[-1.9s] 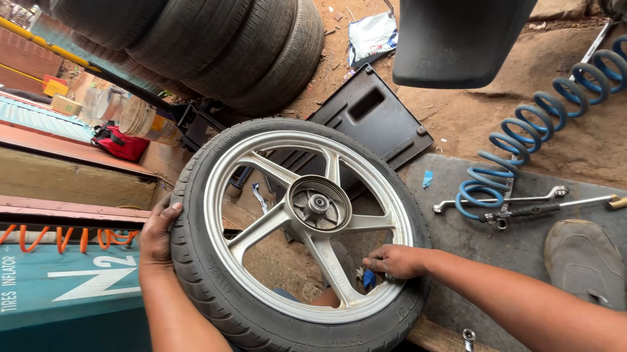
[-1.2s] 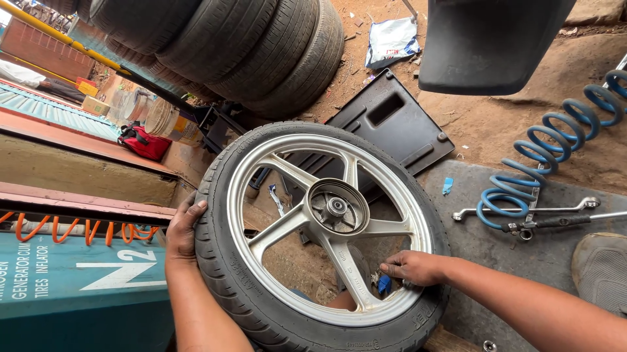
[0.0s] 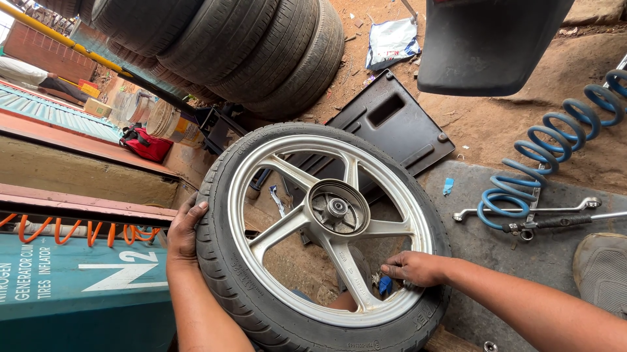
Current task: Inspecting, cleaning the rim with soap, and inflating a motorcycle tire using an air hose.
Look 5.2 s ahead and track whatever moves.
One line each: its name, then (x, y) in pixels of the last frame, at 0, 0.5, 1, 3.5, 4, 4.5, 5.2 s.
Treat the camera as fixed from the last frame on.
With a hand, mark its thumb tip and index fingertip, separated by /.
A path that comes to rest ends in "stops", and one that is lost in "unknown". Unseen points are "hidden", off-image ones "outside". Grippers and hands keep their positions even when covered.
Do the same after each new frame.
motorcycle wheel with silver rim and tire: (323, 233) (321, 233) (322, 229) hidden hidden (257, 186) (336, 237)
black plastic panel: (378, 137) (378, 137) (378, 137) (184, 272) (171, 278) (203, 259) (184, 286)
left hand: (202, 205)/(201, 194) (201, 204)/(200, 194) (216, 141)/(231, 123) (168, 257)/(162, 254) (156, 263)/(154, 259) (179, 252)/(174, 252) (266, 236)/(262, 168)
right hand: (383, 269)/(385, 276) (380, 273)/(388, 283) (253, 191)/(268, 111) unknown

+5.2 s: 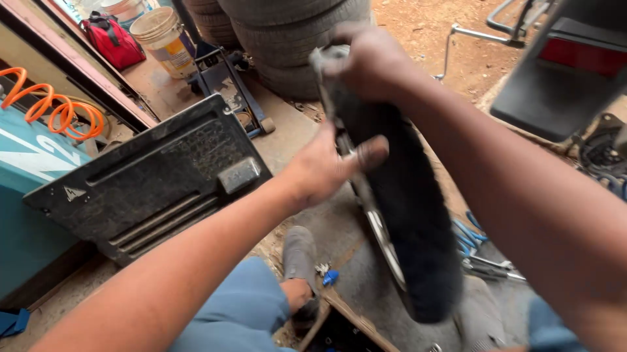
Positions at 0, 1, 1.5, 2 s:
motorcycle wheel with silver rim and tire: (390, 191) (396, 166) (353, 170) (312, 179)
left hand: (384, 152)/(353, 105) (398, 67)/(323, 57) (333, 81)/(308, 82) (253, 113)/(246, 118)
right hand: (333, 82)/(330, 59) (403, 95)/(399, 88) (401, 197)/(399, 207) (348, 220)/(349, 210)

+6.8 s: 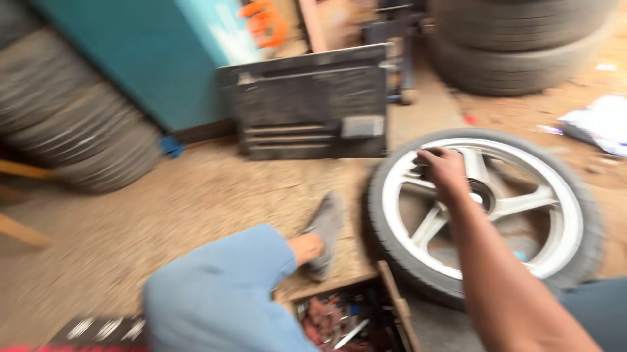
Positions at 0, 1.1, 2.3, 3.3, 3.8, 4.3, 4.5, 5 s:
cream plastic soap cup: hidden (408, 152) (336, 166) (289, 188) (282, 207) (280, 202) (279, 203) (275, 200)
small flat olive brush: hidden (428, 141) (457, 152) (479, 147) (458, 156) (329, 178) (295, 189) (283, 206)
left hand: (73, 101)/(54, 97) (392, 154)/(392, 154) (333, 172)/(332, 171) (284, 199)/(285, 195) (280, 217)/(279, 214) (284, 211)/(279, 209) (282, 212)/(277, 210) (276, 213)/(271, 206)
right hand: (420, 152)/(418, 154) (421, 122)/(422, 113) (459, 137)/(463, 134) (462, 141)/(478, 138) (448, 156)/(443, 143) (332, 165)/(332, 156) (296, 177)/(294, 171) (297, 189)/(287, 178)

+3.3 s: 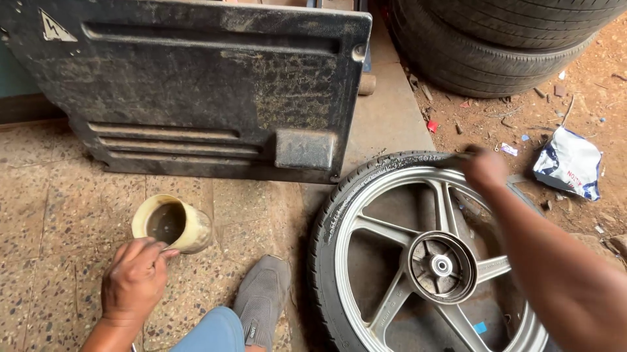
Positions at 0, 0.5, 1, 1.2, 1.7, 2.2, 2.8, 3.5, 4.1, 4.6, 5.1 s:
cream plastic soap cup: (173, 224) (167, 241) (160, 241) (159, 242) (149, 239) (161, 243) (173, 225) stops
small flat olive brush: (451, 162) (424, 170) (247, 200) (186, 221) (165, 246) (220, 244) stops
red-handled valve tool: hidden hidden hidden hidden hidden hidden hidden outside (406, 300) (403, 301) (401, 301)
left hand: (160, 256)/(162, 247) (159, 268)/(159, 260) (164, 265)/(154, 261) (160, 267)/(151, 263) (149, 270)/(138, 259) (148, 267)/(128, 260) (5, 296)/outside (405, 327)/(403, 318) (389, 326)/(390, 333) (387, 326)/(384, 330) (389, 326)/(385, 327)
right hand: (442, 164)/(460, 160) (420, 182)/(416, 161) (249, 208)/(252, 190) (177, 234)/(173, 219) (182, 247)/(163, 225) (396, 232)/(394, 214) outside outside (403, 294)/(406, 296) (399, 299)/(403, 299) (394, 296)/(401, 295)

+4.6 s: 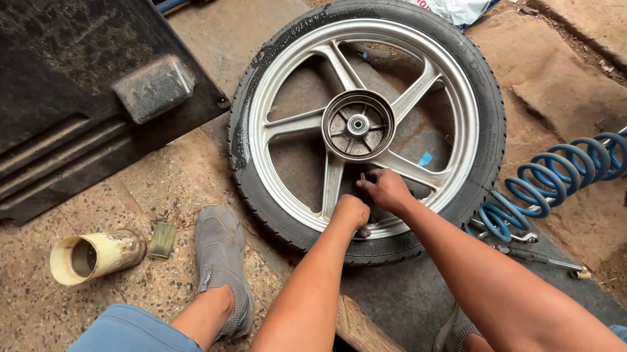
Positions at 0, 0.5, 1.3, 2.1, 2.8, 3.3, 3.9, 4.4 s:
right hand: (358, 185)/(365, 182) (350, 185)/(360, 180) (359, 183)/(355, 185) (353, 188)/(356, 185) (348, 187)/(352, 179) (354, 189)/(358, 181) stops

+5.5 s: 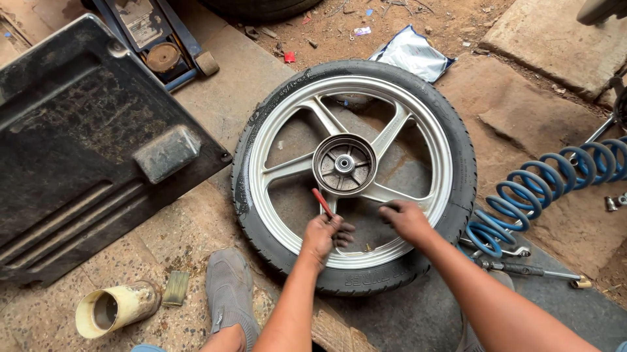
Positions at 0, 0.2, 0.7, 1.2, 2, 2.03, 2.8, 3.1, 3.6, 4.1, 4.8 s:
motorcycle wheel with silver rim and tire: (353, 174) (353, 174) (353, 174) (355, 180) (362, 160) (361, 163) (352, 164) (353, 175) stops
red-handled valve tool: (323, 203) (319, 210) (323, 212) (320, 188) (356, 162) (360, 171) (349, 210) (351, 217) (355, 213) (351, 221) (348, 220)
left hand: (340, 216)/(343, 220) (334, 223)/(337, 229) (334, 226)/(337, 230) (329, 207)/(326, 211) (351, 177)/(343, 182) (352, 185)/(345, 189) (347, 227)/(344, 229) (347, 231)/(345, 235) (357, 229)/(354, 227) (361, 235)/(354, 238) (359, 235)/(352, 236)
right hand: (379, 210)/(379, 211) (386, 211)/(387, 210) (433, 252)/(430, 264) (454, 243)/(412, 242) (487, 219)/(455, 202) (481, 225)/(449, 210) (379, 218)/(378, 211) (380, 238)/(386, 235) (375, 248)/(377, 239) (365, 237)/(367, 239) (365, 246)/(364, 246)

